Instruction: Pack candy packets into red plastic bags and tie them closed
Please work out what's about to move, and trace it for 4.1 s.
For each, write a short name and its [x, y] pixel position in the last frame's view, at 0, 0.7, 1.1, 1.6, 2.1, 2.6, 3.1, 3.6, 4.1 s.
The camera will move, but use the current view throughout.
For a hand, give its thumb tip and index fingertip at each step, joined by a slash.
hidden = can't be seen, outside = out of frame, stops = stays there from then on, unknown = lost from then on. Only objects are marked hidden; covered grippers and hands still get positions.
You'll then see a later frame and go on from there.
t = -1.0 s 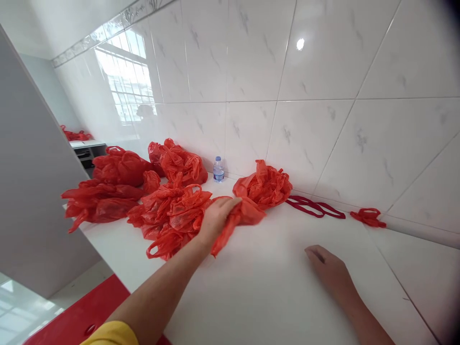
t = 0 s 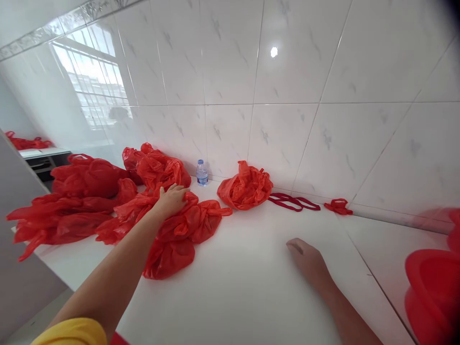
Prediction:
bundle of red plastic bags: [246, 188] [246, 188] [246, 188] [253, 189] [251, 194] [256, 193] [248, 184] [253, 185] [255, 188]
red plastic bag: hidden hidden hidden hidden hidden hidden [279, 203] [287, 231] [288, 237]
left hand: [189, 201]/[193, 194] [206, 231]/[210, 215] [234, 209]/[238, 196] [242, 187]/[244, 182] [247, 206]/[250, 203] [255, 231]/[254, 198] [256, 209]/[254, 194] [253, 207]/[251, 191] [271, 232]/[269, 215]
right hand: [291, 246]/[288, 250] [291, 247]/[288, 250] [291, 247]/[288, 250] [293, 246]/[289, 250] [270, 235]/[273, 217] [261, 224]/[260, 212] [280, 222]/[280, 228] [310, 248]/[311, 249] [305, 262]/[309, 266]

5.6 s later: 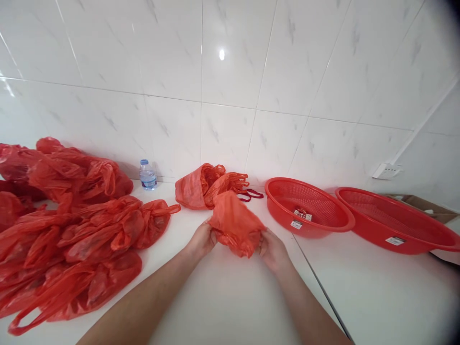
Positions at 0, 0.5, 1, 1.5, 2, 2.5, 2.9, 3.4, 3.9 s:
red plastic bag: [236, 225] [246, 234] [244, 239] [230, 228] [229, 252] [236, 244] [241, 244] [240, 255] [239, 257]
right hand: [260, 230]/[259, 230] [277, 221]/[271, 220] [273, 225]/[275, 218] [245, 242]/[247, 248] [246, 262]/[241, 243] [272, 251]/[263, 245] [259, 256]/[263, 250] [242, 243]/[242, 233] [240, 250]/[244, 231]

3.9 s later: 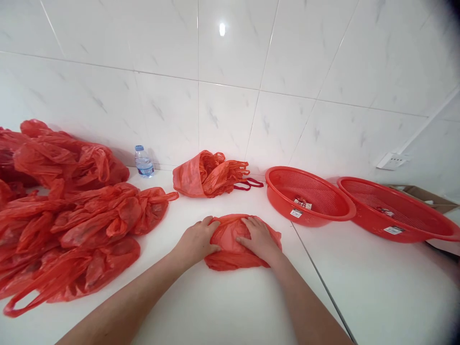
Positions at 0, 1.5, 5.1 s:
red plastic bag: [237, 243] [229, 229] [231, 232]
red plastic colander basket: [309, 196] [348, 226] [387, 264]
red and white candy packets: [303, 203] [326, 256] hidden
left hand: [217, 246]/[220, 223] [203, 215]/[202, 211] [203, 218]/[203, 213]
right hand: [239, 238]/[243, 219] [319, 281]/[316, 263] unknown

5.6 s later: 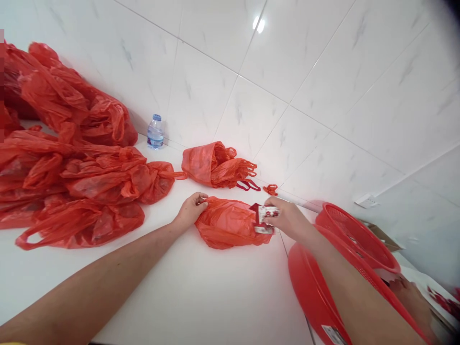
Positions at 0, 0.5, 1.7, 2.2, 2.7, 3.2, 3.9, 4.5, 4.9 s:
red plastic bag: [230, 223] [229, 224] [236, 221] [249, 199] [240, 215] [226, 213] [229, 213] [231, 216] [231, 218]
red and white candy packets: [264, 218] [226, 226] [227, 215] hidden hidden hidden hidden hidden hidden
left hand: [209, 203]/[208, 198] [209, 203]/[208, 198] [202, 197]/[202, 193] [246, 137]/[243, 117] [219, 176]/[221, 148] [223, 203]/[220, 189] [224, 194]/[225, 193] [219, 203]/[219, 202] [221, 205]/[223, 204]
right hand: [267, 219]/[265, 212] [248, 222]/[245, 210] [287, 209]/[283, 215] [329, 201]/[321, 205] [302, 236]/[291, 222] [245, 210]/[248, 195] [251, 206]/[244, 199] [263, 207]/[253, 203] [256, 207]/[253, 205]

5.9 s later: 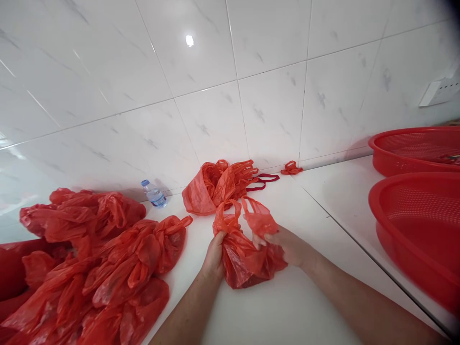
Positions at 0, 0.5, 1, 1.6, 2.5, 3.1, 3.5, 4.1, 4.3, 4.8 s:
red plastic bag: [249, 252] [244, 261] [252, 264] [254, 261] [258, 269] [264, 267] [276, 245] [282, 249] [283, 250] [264, 251]
left hand: [230, 230]/[236, 228] [231, 231]/[232, 238] [250, 240]/[247, 230] [240, 232]/[241, 238] [249, 239]/[242, 250] [252, 246]/[252, 249] [254, 251]/[255, 256] [273, 275]/[258, 241] [278, 278]/[253, 231] [248, 258]/[251, 240]
right hand: [262, 239]/[267, 244] [240, 250]/[243, 255] [249, 229]/[248, 236] [256, 224]/[254, 228] [259, 232]/[256, 232] [271, 220]/[264, 216] [292, 205]/[296, 203] unknown

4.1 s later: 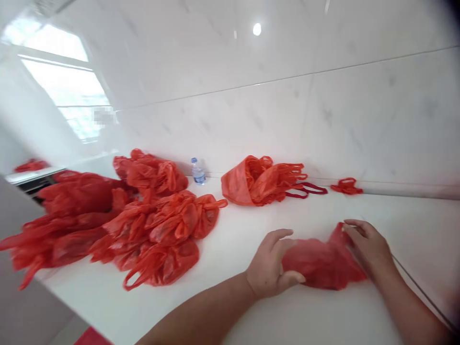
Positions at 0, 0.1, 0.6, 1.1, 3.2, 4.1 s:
bundle of red plastic bags: [259, 182] [259, 182] [259, 182] [259, 182] [259, 182] [259, 172]
red plastic bag: [318, 265] [320, 266] [296, 258] [164, 190] hidden hidden
left hand: [310, 284]/[299, 246] [313, 290]/[296, 234] [279, 257]/[288, 242] [164, 195]/[152, 184] [327, 258]/[348, 240] [258, 176]/[255, 176]

